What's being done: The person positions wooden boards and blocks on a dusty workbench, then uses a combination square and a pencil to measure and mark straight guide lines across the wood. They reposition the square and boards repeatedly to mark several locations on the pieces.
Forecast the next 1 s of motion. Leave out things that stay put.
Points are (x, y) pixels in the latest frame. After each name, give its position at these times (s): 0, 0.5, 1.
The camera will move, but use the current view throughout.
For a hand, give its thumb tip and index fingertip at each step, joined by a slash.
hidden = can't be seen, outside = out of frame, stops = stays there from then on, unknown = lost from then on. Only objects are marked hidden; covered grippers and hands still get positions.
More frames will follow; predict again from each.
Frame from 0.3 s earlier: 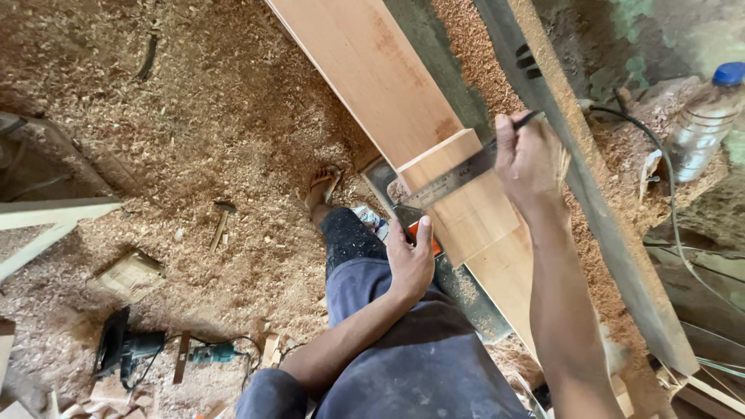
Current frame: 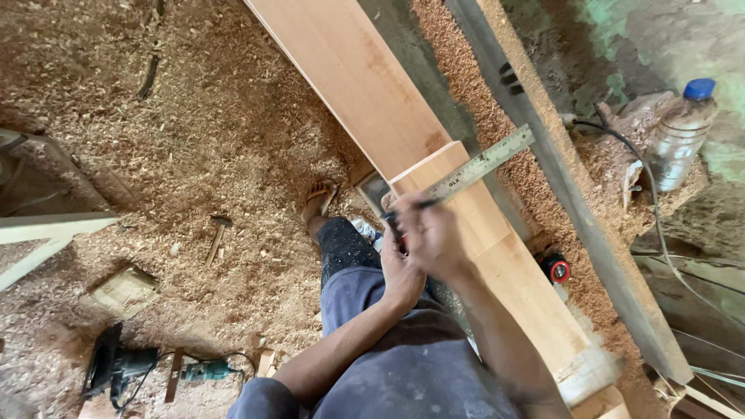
black pencil: (417, 207) (483, 193) (443, 182)
right hand: (406, 208)/(398, 211) (503, 176)/(478, 188) (435, 172)/(426, 185)

